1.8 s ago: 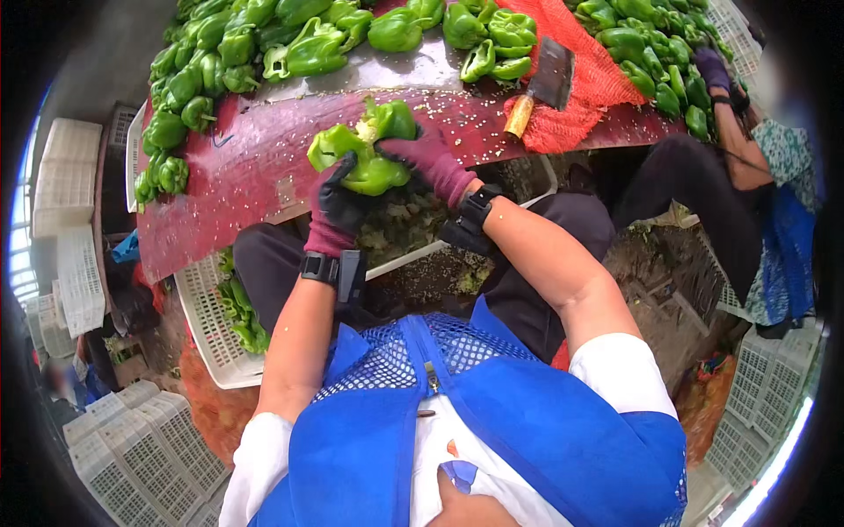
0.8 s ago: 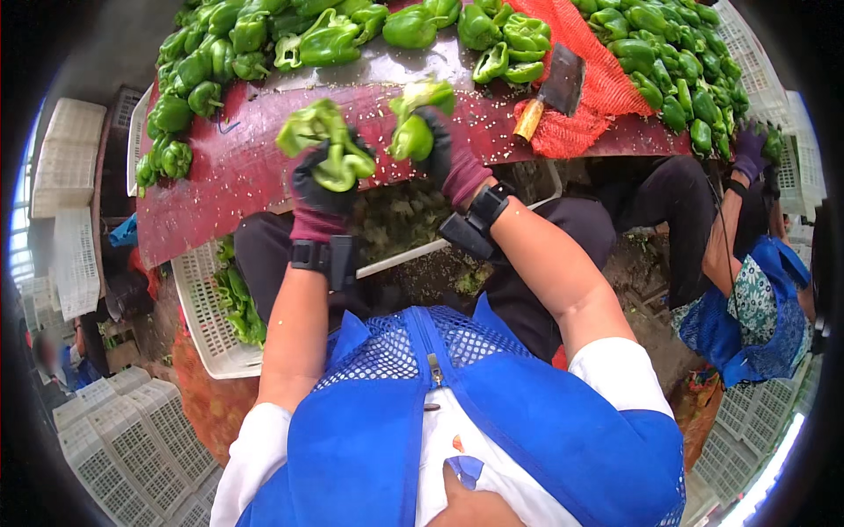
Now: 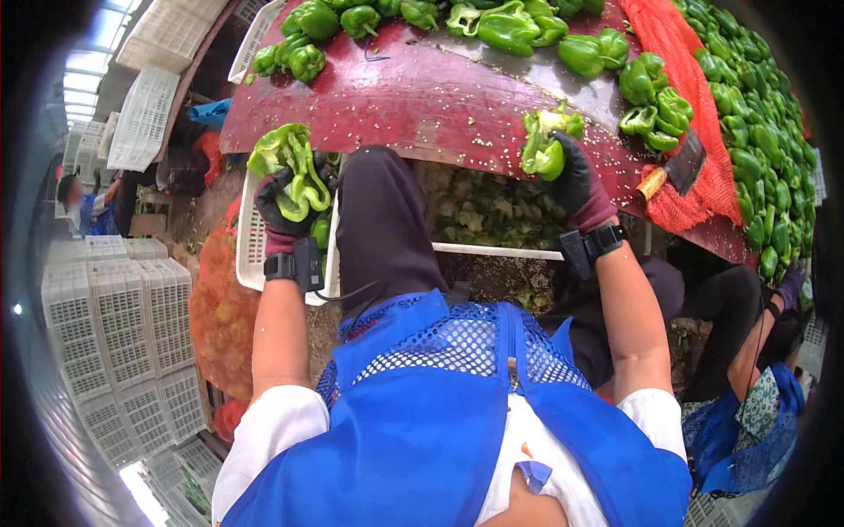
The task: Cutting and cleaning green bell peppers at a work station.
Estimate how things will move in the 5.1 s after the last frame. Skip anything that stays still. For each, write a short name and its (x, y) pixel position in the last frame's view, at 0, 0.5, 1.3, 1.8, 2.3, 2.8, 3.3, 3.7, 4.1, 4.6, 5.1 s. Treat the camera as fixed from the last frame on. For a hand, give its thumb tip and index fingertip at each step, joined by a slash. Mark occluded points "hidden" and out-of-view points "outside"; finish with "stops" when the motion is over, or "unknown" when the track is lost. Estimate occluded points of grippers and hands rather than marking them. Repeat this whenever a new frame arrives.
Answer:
cleaver with wooden handle: (681, 167) (681, 167) (705, 170) (655, 175) (487, 207) (496, 218) (513, 199) (572, 216) (635, 166) (621, 125) (631, 139)
hollow green pepper half: (290, 169) (354, 158) (422, 147) (434, 153) (465, 135) (473, 147) (466, 206) (419, 179) (282, 186) hidden hidden
green pepper piece with seed core: (549, 140) (567, 123) (567, 123) (567, 123) (567, 123) (567, 123) (567, 123) (567, 123) (567, 123) (571, 121) (575, 134)
left hand: (275, 174)/(301, 147) (340, 158)/(364, 136) (410, 149)/(426, 135) (433, 164)/(451, 149) (416, 176)/(437, 168) (432, 198)/(443, 178) (444, 206)/(457, 187) (404, 177)/(419, 161) (260, 176)/(279, 168) (549, 141)/(545, 107) (544, 158)/(568, 138)
right hand: (560, 133)/(544, 128) (622, 141)/(645, 140) (674, 183)/(681, 189) (623, 199)/(648, 166) (534, 256)/(543, 204) (537, 264)/(547, 212) (550, 250)/(563, 208) (552, 232)/(565, 206) (609, 208)/(619, 203) (605, 174)/(621, 150) (561, 150)/(592, 131)

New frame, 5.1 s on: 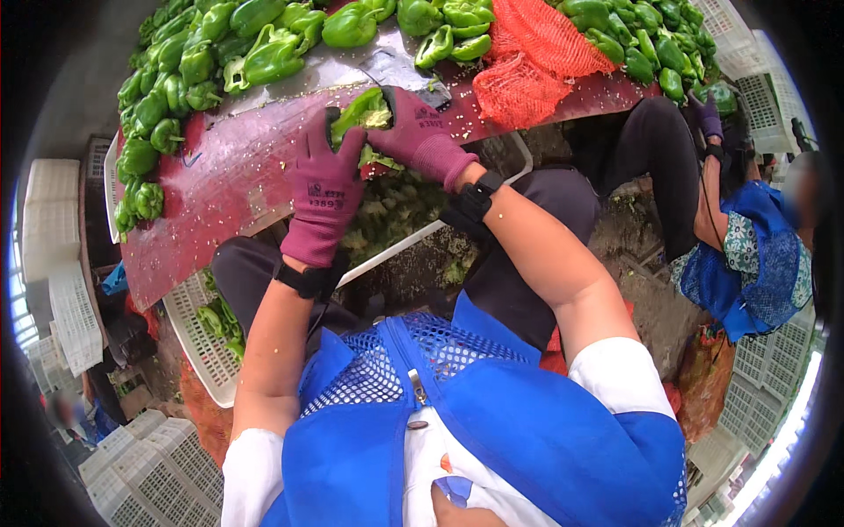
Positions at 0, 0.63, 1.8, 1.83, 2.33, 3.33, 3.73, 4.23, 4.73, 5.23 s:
green pepper piece with seed core: (361, 116) (353, 153) hidden hidden hidden hidden hidden hidden hidden hidden
small green pepper half: (434, 47) (434, 47) (434, 47) (434, 47) (438, 38) (341, 140) (340, 137) (336, 176) (223, 193) hidden
left hand: (352, 158)/(356, 126) (326, 178)/(326, 148) (184, 267)/(170, 257) (190, 239)/(178, 225) (440, 64)/(426, 42) (323, 152)/(329, 129) (334, 160)/(324, 124) (328, 194)/(328, 134) (227, 212)/(213, 183) (316, 114)/(310, 97)
right hand: (365, 137)/(389, 95) (380, 120)/(363, 115) (411, 117)/(426, 94) (417, 105)/(432, 88) (474, 61)/(474, 56) (350, 152)/(350, 110) (346, 151)/(345, 120) (347, 156)/(325, 135) (356, 175)/(348, 151) (423, 71)/(428, 64)

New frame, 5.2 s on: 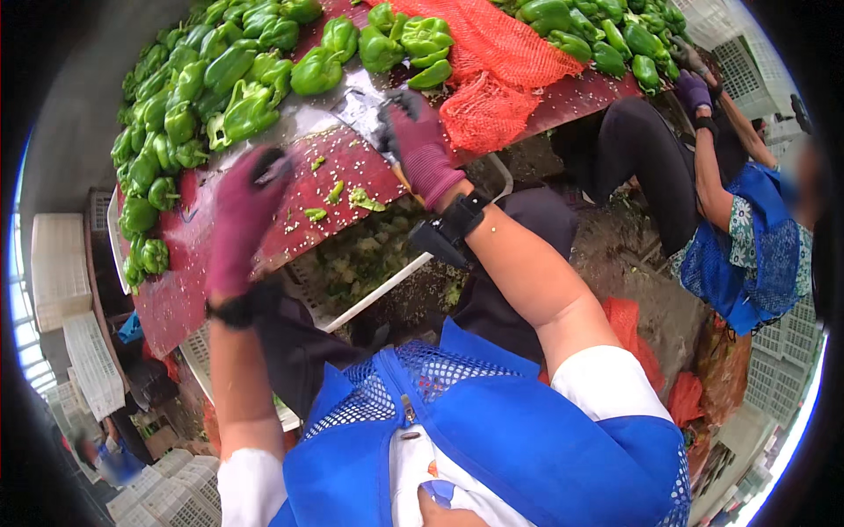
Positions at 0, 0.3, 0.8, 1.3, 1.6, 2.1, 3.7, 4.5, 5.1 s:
narrow green pepper half: (430, 75) (433, 73) (371, 139) (341, 192) (296, 207) hidden hidden hidden hidden
large lobed green pepper: (426, 40) (426, 40) (426, 40) (426, 40) (426, 40) (426, 40) (303, 154) (298, 189) (334, 205)
long ribbed green pepper: (378, 50) (378, 50) (378, 50) (378, 50) (378, 50) (378, 50) (341, 96) (333, 145) (333, 145)
glossy green pepper piece: (339, 38) (339, 38) (339, 38) (339, 38) (339, 38) (339, 38) (308, 80) (283, 144) (283, 144)
left hand: (291, 169)/(283, 153) (427, 89)/(412, 65) (353, 161)/(343, 109) (333, 190)/(333, 163) (278, 209)/(279, 178) (197, 337)/(184, 330) (301, 193)/(272, 161) (268, 205)/(255, 191) (328, 250)/(321, 220)
right hand: (386, 110)/(391, 100) (465, 72)/(465, 68) (367, 147)/(374, 120) (348, 180)/(354, 152) (347, 188)/(336, 164) (400, 76)/(429, 34) (295, 66)/(321, 51) (352, 205)/(343, 148) (334, 191)/(324, 197)

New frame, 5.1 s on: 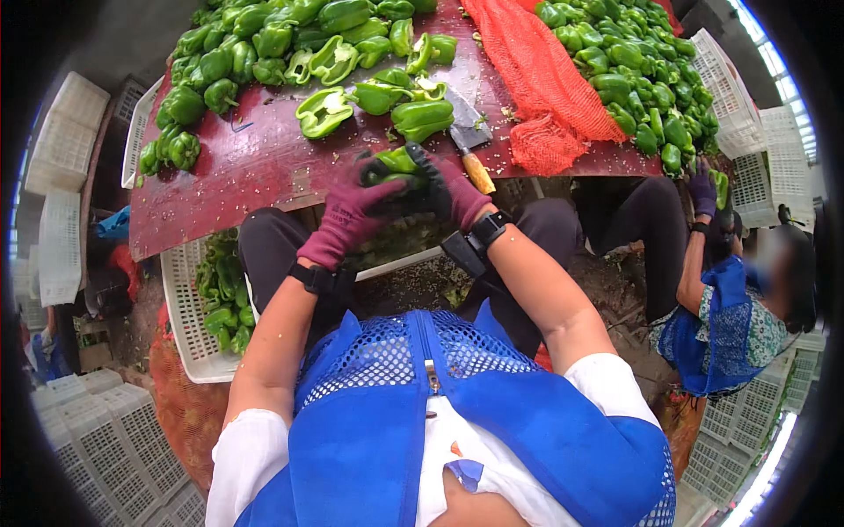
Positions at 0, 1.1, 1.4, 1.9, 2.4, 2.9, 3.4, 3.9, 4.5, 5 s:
large lobed green pepper: (397, 169) (389, 173) (397, 185) (390, 167) (370, 184) (367, 161) (374, 171) (374, 169) (381, 186) (355, 189)
left hand: (384, 201)/(397, 169) (196, 224)/(190, 194) (258, 197)/(248, 171) (367, 169)/(370, 158) (368, 186)/(364, 155) (360, 175)/(345, 143) (383, 198)/(356, 145) (381, 195)/(353, 159) (370, 211)/(368, 172) (339, 213)/(340, 204)
right hand: (411, 154)/(396, 156) (422, 158)/(401, 138) (430, 159)/(393, 137) (421, 139)/(406, 146) (394, 180)/(384, 159) (385, 173)/(395, 149) (378, 188)/(409, 142) (390, 191)/(416, 153) (391, 198)/(387, 168) (410, 203)/(403, 182)

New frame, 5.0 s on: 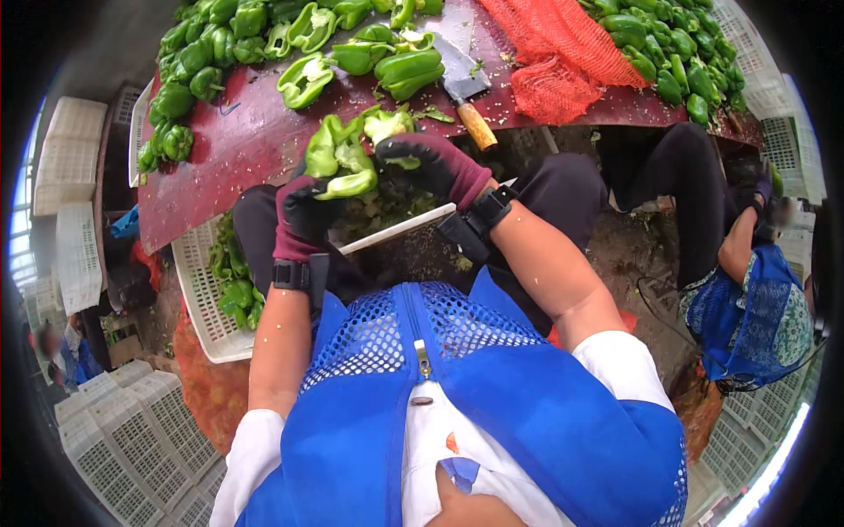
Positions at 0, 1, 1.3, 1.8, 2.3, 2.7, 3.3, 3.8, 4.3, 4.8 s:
large lobed green pepper: (343, 155) (320, 159) (319, 172) (354, 154) (368, 155) (325, 154) (246, 287) hidden hidden hidden
left hand: (329, 183)/(330, 173) (309, 186)/(311, 164) (317, 195)/(317, 177) (343, 178)/(341, 127) (360, 175)/(353, 139) (297, 173)/(297, 132) (224, 236)/(206, 207) (378, 141)/(374, 122) (356, 169)/(365, 152) (345, 149)/(350, 137)
right hand: (397, 165)/(387, 143) (400, 141)/(383, 108) (398, 149)/(393, 113) (369, 174)/(373, 131) (378, 157)/(392, 132) (393, 168)/(409, 133) (397, 168)/(393, 131) (389, 128)/(394, 112) (373, 143)/(385, 132) (366, 165)/(376, 129)

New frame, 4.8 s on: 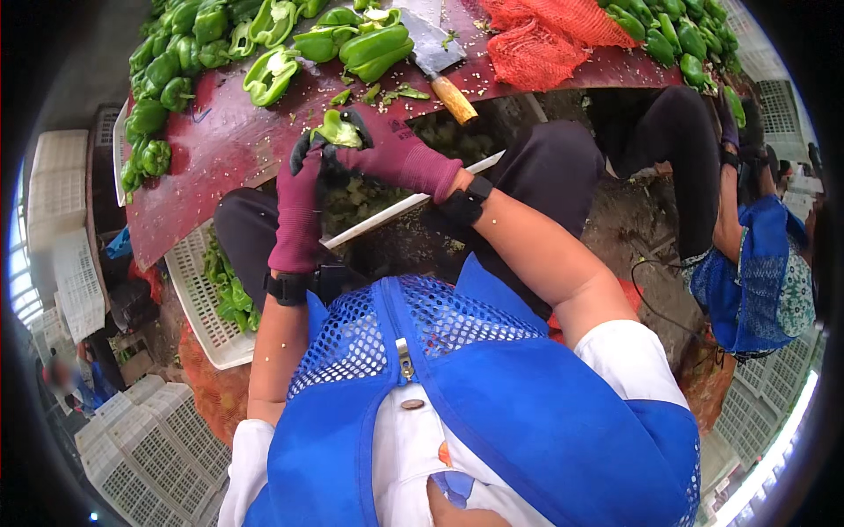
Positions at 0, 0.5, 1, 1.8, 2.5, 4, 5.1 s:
long ribbed green pepper: (376, 51) (376, 51) (376, 51) (376, 51) (376, 51) (376, 51) (329, 108)
left hand: (311, 145)/(316, 131) (343, 174)/(338, 155) (317, 157)/(336, 161) (205, 188)/(202, 173) (270, 91)/(259, 87) (186, 231)/(170, 224) (327, 89)/(319, 73)
right hand: (332, 158)/(340, 118) (334, 160)/(338, 117) (335, 180)/(335, 138) (354, 171)/(355, 148) (339, 125)/(353, 93) (355, 110)/(372, 89) (336, 141)/(360, 72)

